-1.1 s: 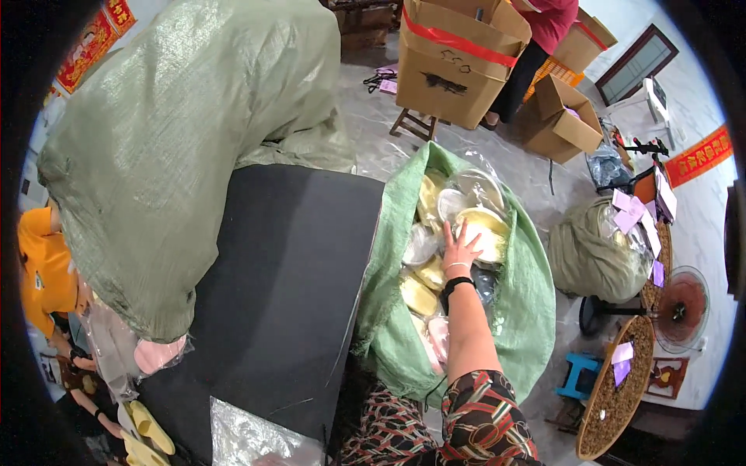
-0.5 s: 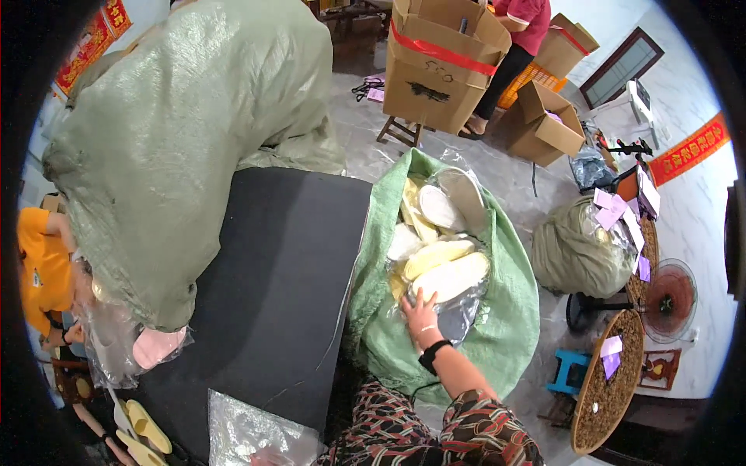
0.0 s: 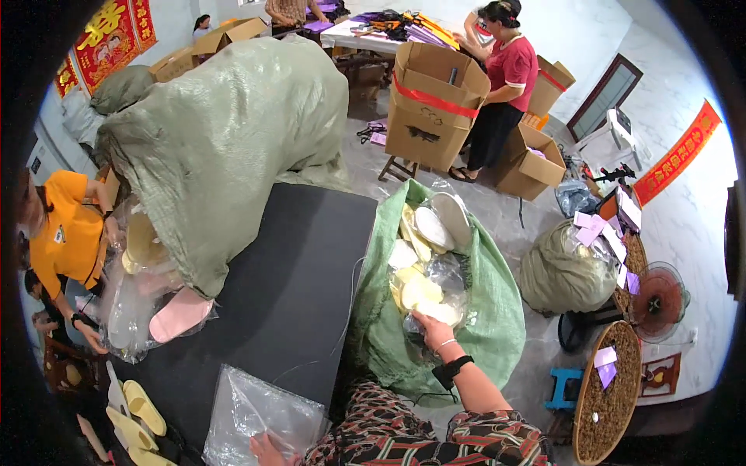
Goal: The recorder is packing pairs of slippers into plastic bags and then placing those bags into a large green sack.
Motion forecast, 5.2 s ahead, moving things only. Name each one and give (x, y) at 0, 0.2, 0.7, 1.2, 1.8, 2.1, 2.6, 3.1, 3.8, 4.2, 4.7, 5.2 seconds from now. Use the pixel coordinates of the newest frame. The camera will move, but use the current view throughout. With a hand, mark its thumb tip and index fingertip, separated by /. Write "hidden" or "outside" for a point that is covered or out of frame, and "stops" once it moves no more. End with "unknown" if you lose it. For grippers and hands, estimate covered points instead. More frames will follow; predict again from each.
large bright green woven sack: (441, 291) (441, 291) (441, 291) (437, 293) (439, 304) (443, 316) (449, 301) (449, 308) (448, 328) (443, 322) (439, 312) (439, 312)
bagged pair of white slippers: (443, 224) (443, 224) (443, 224) (443, 224) (443, 224) (443, 224) (443, 224) (443, 224) (443, 224) (443, 224) (443, 224) (385, 295)
bagged pair of black slippers: (424, 336) (425, 344) (427, 364) stops
left hand: (291, 451)/(265, 432) (296, 451)/(267, 430) (295, 449)/(267, 425) (294, 424)/(272, 395) (284, 440)/(255, 411) unknown
right hand: (427, 330)/(416, 312) (419, 361)/(404, 341) (453, 281)/(456, 272) (464, 270)/(476, 262) (508, 330)/(510, 327) (504, 356)/(505, 356) (436, 263)/(454, 236) (420, 234)/(418, 229) (410, 365)/(406, 363) (422, 218)/(420, 216) (409, 324)/(408, 324) (397, 269)/(393, 265)

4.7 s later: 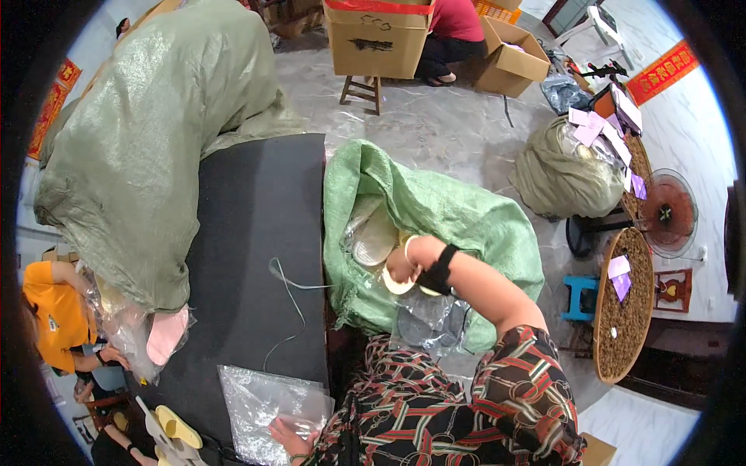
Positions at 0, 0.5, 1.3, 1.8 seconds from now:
bagged pair of white slippers: (372, 234) (366, 230) (394, 253) outside
left hand: (313, 434)/(275, 419) (309, 433)/(278, 419) (323, 427)/(279, 413) (327, 417)/(289, 405)
right hand: (393, 270)/(393, 268) (368, 207)/(363, 202) (430, 214)/(420, 207) (267, 463)/(259, 435)

